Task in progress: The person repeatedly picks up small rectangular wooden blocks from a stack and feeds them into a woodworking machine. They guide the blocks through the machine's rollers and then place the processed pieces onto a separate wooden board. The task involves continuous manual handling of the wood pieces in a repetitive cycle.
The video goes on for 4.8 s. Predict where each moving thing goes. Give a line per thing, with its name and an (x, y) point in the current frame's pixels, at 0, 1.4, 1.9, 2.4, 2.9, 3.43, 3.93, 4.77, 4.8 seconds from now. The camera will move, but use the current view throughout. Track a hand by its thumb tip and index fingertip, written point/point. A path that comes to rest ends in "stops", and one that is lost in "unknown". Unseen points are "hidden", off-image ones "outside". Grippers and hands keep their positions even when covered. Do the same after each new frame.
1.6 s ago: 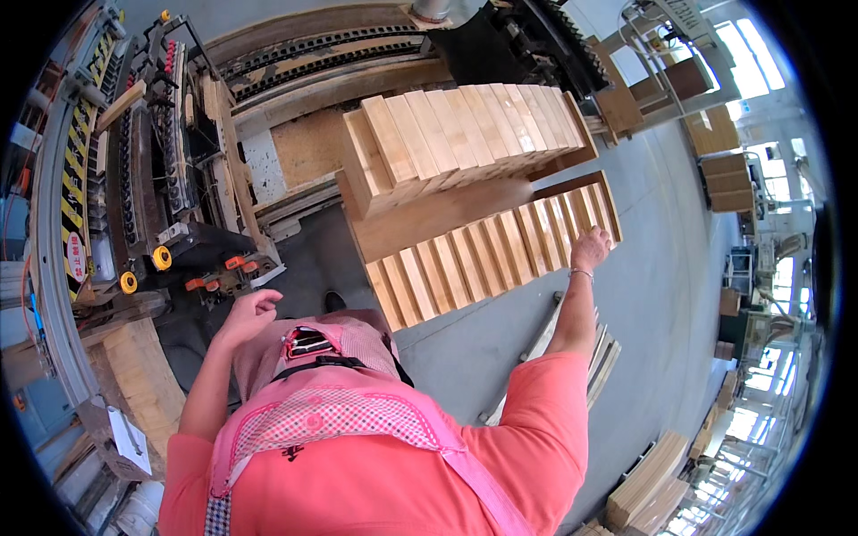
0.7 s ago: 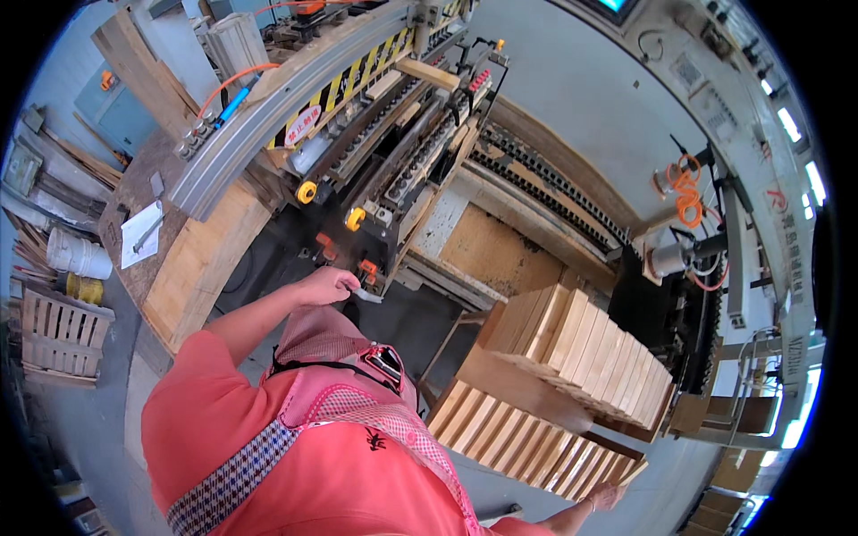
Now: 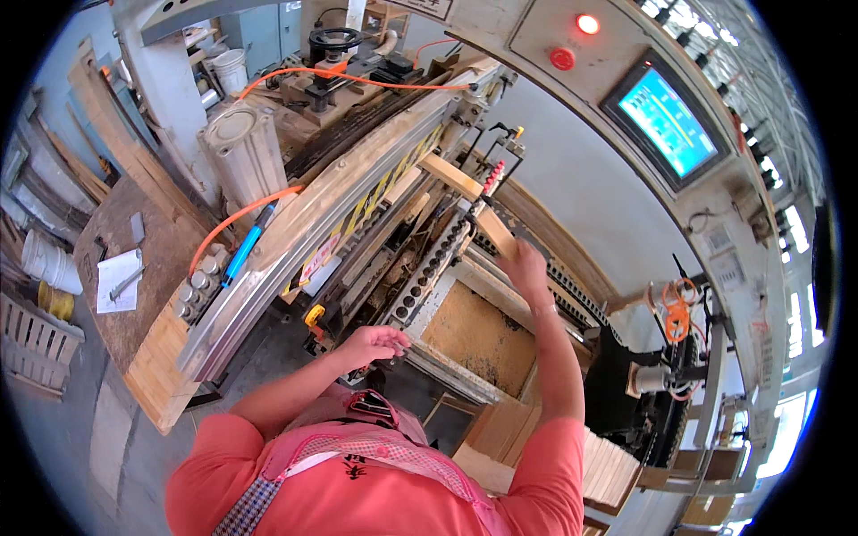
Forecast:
small rectangular wooden block: (452, 176) (378, 297) (377, 315) (381, 311) (378, 309) (379, 311) (377, 309) (377, 336) (373, 340)
small rectangular wooden block: (500, 237) (449, 197) (440, 177) stops
left hand: (394, 354)/(406, 343) (391, 301)/(389, 288) (387, 320)/(386, 308) (393, 324)/(388, 307) (390, 323)/(385, 309) (390, 323)/(386, 314) (391, 311)/(398, 311) (398, 344)/(394, 332) (394, 347)/(390, 336)
right hand: (501, 260)/(515, 248) (457, 223)/(469, 212) (444, 195)/(458, 185) (446, 191)/(461, 185) (443, 190)/(457, 188) (438, 186)/(454, 178) stops

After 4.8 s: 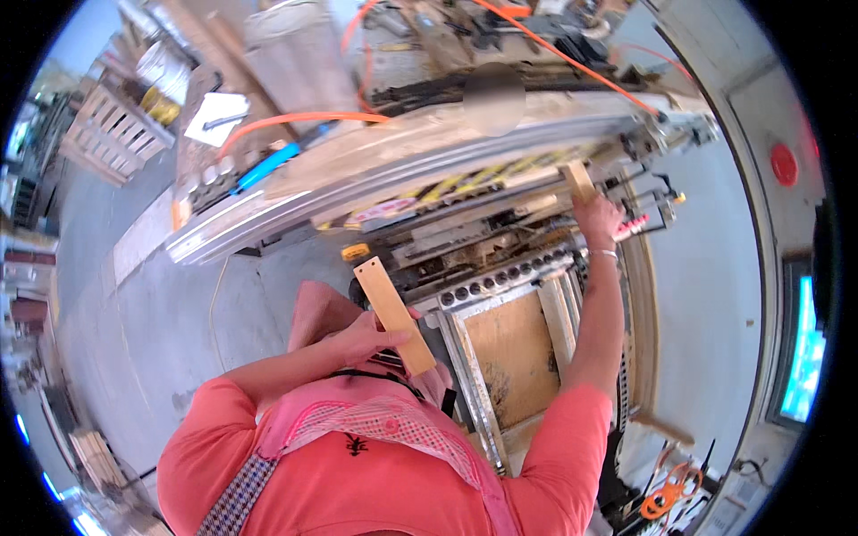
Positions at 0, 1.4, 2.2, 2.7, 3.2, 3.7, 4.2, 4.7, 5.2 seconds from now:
small rectangular wooden block: (394, 315) (414, 300) (409, 305) (408, 303) (408, 303) (406, 303) (409, 303) (416, 306) (241, 283)
left hand: (409, 335)/(417, 319) (431, 319)/(435, 304) (420, 321)/(423, 310) (415, 316)/(419, 307) (413, 319)/(416, 302) (412, 320)/(415, 303) (418, 322)/(422, 309) (429, 322)/(430, 311) (252, 282)/(250, 272)

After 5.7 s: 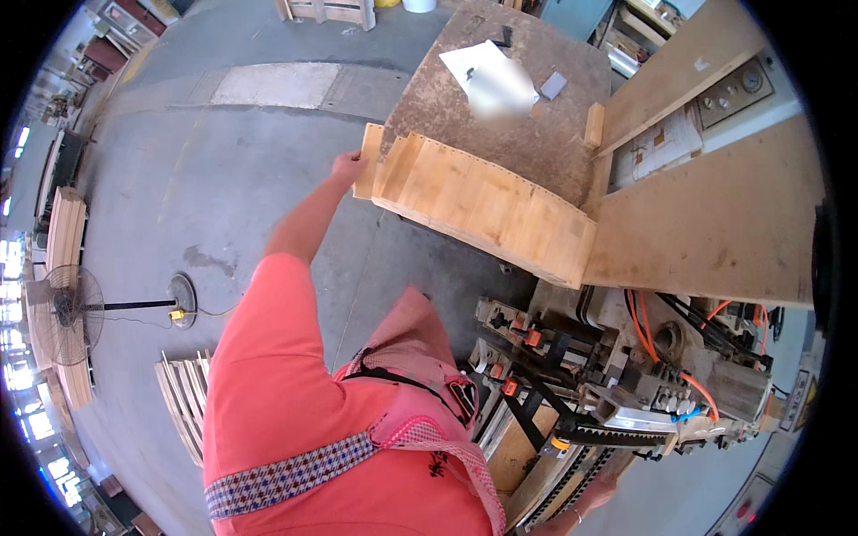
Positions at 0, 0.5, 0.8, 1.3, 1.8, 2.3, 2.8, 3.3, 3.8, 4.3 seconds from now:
small rectangular wooden block: (367, 161) (388, 166) (399, 169) (375, 157) hidden hidden hidden hidden hidden hidden
small rectangular wooden block: hidden hidden hidden hidden outside outside outside outside (544, 520) (607, 461)
left hand: (367, 160)/(366, 154) (389, 166)/(388, 162) (396, 167)/(395, 165) (355, 197)/(354, 190) (495, 341)/(500, 341) (479, 371)/(483, 369) (481, 393)/(485, 393) (482, 410)/(486, 408) (529, 444)/(530, 445) (574, 437)/(576, 436)
right hand: (605, 470)/(616, 473) (570, 504)/(578, 506) (551, 508)/(554, 514) (525, 512)/(526, 515) outside outside outside outside (528, 522)/(528, 511) (600, 467)/(593, 455)

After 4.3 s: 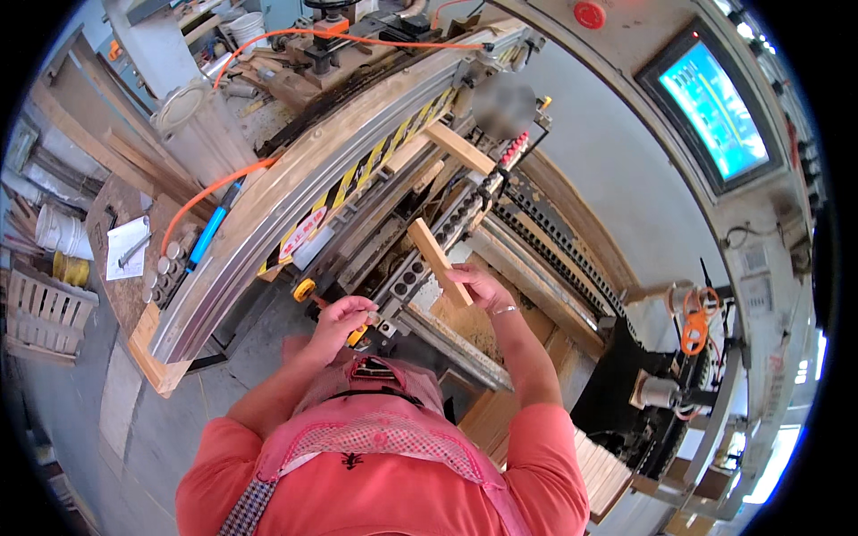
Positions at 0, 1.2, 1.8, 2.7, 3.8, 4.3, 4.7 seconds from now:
small rectangular wooden block: (460, 149) (422, 231) (370, 293) (376, 297) stops
small rectangular wooden block: (440, 263) (445, 221) (454, 147) (453, 145) (444, 143) stops
left hand: (363, 312)/(370, 306) (436, 252)/(432, 230) (378, 283)/(381, 278) (386, 285)/(390, 278) (382, 286)/(385, 278) (382, 290)/(384, 287) (383, 289)/(386, 286)
right hand: (448, 272)/(439, 274) (470, 250)/(471, 234) (467, 170)/(476, 160) (460, 161)/(474, 155) (455, 159)/(463, 156) stops

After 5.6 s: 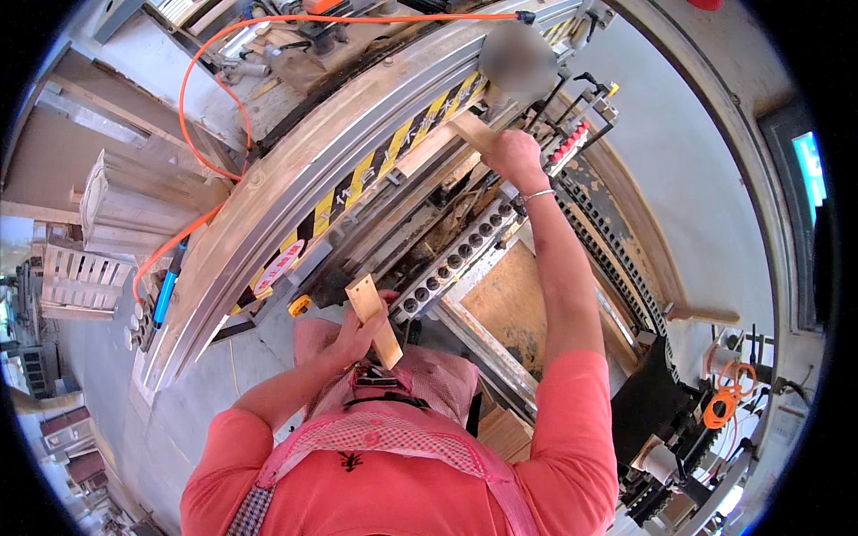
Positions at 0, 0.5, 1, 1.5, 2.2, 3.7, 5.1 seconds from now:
left hand: (384, 311)/(391, 301) (379, 310)/(387, 301) (389, 325)/(401, 310) (395, 324)/(401, 320) (398, 325)/(405, 322) (387, 315)/(394, 303) (386, 317)/(392, 301)

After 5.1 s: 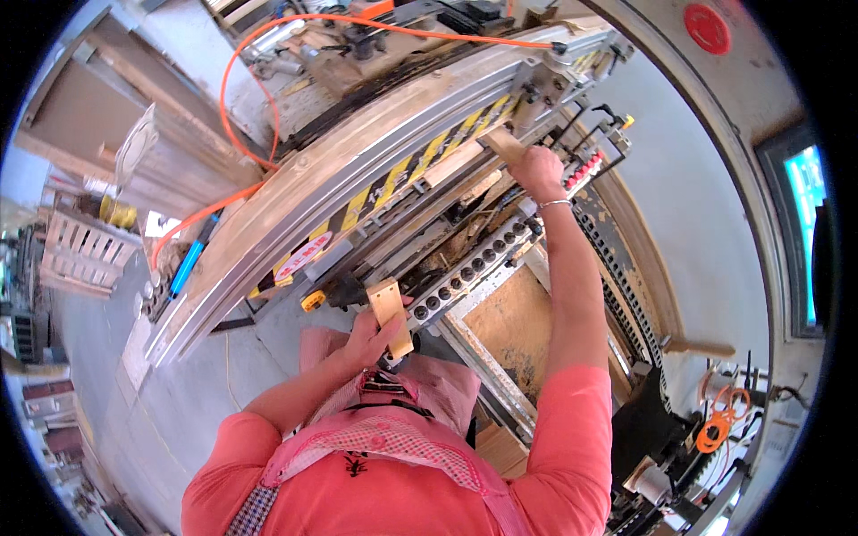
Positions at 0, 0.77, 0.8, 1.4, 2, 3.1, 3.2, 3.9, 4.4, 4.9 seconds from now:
small rectangular wooden block: (390, 318) (293, 354) (281, 358) (175, 331) (194, 320) hidden hidden hidden hidden hidden
small rectangular wooden block: (508, 147) (517, 153) (512, 151) (524, 165) stops
small rectangular wooden block: hidden hidden hidden hidden hidden (413, 489) (413, 489) (406, 479) (431, 492) (535, 230)
left hand: (400, 319)/(406, 304) (284, 353)/(298, 340) (274, 357)/(285, 344) (167, 329)/(170, 329) (185, 318)/(188, 317) (353, 413)/(365, 405) (358, 418)/(370, 411) (362, 388)/(376, 384) (364, 390)/(376, 390) (405, 336)/(415, 333)
right hand: (517, 165)/(528, 164) (523, 159)/(544, 157) (522, 158)/(541, 155) (536, 304)/(544, 295) (490, 381)/(501, 374) (392, 498)/(401, 500) (392, 488)/(403, 493) (394, 479)/(403, 488) (414, 490)/(428, 501) (534, 263)/(557, 244)

